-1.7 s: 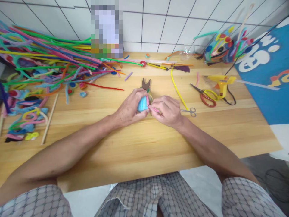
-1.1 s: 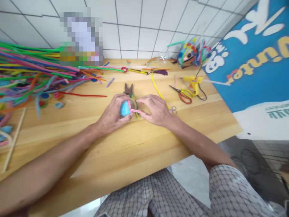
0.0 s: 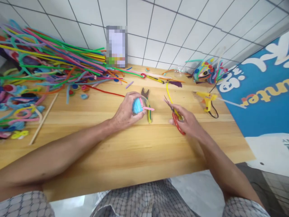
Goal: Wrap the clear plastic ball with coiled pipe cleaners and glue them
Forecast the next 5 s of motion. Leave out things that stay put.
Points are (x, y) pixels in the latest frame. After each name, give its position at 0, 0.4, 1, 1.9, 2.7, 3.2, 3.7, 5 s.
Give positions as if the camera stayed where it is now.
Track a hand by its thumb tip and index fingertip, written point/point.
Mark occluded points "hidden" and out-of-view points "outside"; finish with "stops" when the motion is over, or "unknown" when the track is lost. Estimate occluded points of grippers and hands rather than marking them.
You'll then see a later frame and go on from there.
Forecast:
scissors with red and yellow handles: (176, 115) (161, 116) (161, 115) (156, 114) (155, 114) (161, 114) (187, 99) (188, 100)
short pink pipe cleaner piece: (149, 109) (148, 107) (150, 111) (152, 115) (152, 115) (149, 109) (154, 112) (154, 112)
left hand: (144, 111)/(143, 98) (143, 110)/(141, 96) (144, 114)/(146, 100) (145, 117)/(149, 106) (145, 117)/(149, 106) (145, 117)/(149, 106) (147, 117)/(147, 104) (145, 108)/(144, 100)
right hand: (171, 118)/(169, 106) (160, 116)/(157, 109) (160, 114)/(153, 108) (156, 113)/(150, 109) (154, 114)/(149, 107) (162, 111)/(157, 108) (185, 103)/(185, 94) (143, 118)/(143, 100)

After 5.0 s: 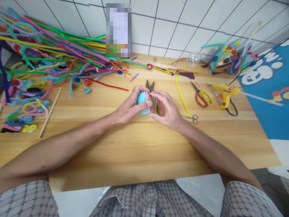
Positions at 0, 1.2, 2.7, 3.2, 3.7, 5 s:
clear plastic ball wrapped in blue and pink pipe cleaners: (145, 102) (147, 107) (148, 108) (147, 107) (147, 104) (148, 104)
yellow hot glue gun: (225, 92) (225, 92) (226, 92) (227, 87) hidden (178, 101)
left hand: (151, 104)/(149, 94) (152, 115)/(155, 102) (153, 115)/(154, 102) (153, 114)/(154, 102) (151, 112)/(152, 98) (151, 112)/(153, 97)
right hand: (148, 115)/(149, 95) (149, 118)/(148, 102) (226, 102)/(234, 103) (219, 91)/(224, 93) unknown

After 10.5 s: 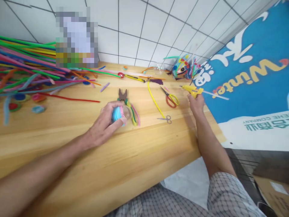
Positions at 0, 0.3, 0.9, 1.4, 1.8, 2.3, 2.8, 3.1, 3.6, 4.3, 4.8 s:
clear plastic ball wrapped in blue and pink pipe cleaners: (121, 114) (120, 114) (116, 108) (103, 98) (108, 101) (114, 107) (116, 106) (117, 109) (116, 108) (119, 114) (118, 115)
small silver scissors: (166, 119) (166, 119) (161, 118) (149, 118) (134, 94) (129, 112) (125, 114) (125, 118) (127, 113) (122, 115) (124, 116)
short pink pipe cleaner piece: (137, 115) (137, 115) (137, 115) (120, 96) (163, 90) (159, 84) stops
left hand: (124, 119)/(122, 106) (123, 117)/(122, 105) (115, 104)/(114, 98) (94, 81)/(108, 89) (101, 85)/(111, 92) (111, 100)/(111, 95) unknown

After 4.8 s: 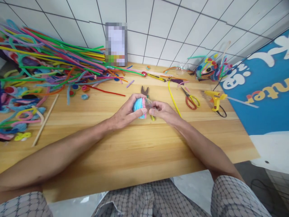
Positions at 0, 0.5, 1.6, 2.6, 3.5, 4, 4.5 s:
small silver scissors: (152, 106) (153, 103) (156, 106) (160, 114) (163, 105) (163, 104) (171, 103)
left hand: (146, 112)/(147, 99) (146, 108)/(145, 99) (144, 105)/(143, 96) (147, 118)/(148, 101) (146, 114)/(146, 100) (148, 119)/(149, 104) (142, 105)/(139, 94)
right hand: (148, 110)/(148, 110) (152, 105)/(151, 109) (148, 108)/(148, 104) (154, 105)/(153, 110) (155, 107)/(158, 109) (159, 106)/(159, 107) (168, 96)/(171, 102)

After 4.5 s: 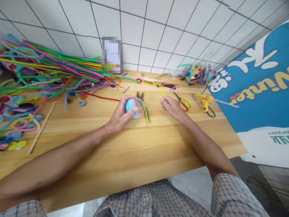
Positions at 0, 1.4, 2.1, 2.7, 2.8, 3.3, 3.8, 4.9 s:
clear plastic ball wrapped in blue and pink pipe cleaners: (135, 107) (142, 112) (138, 112) stops
small silver scissors: (164, 106) hidden (151, 116) stops
left hand: (137, 109)/(134, 99) (145, 117)/(145, 105) (143, 119)/(144, 107) stops

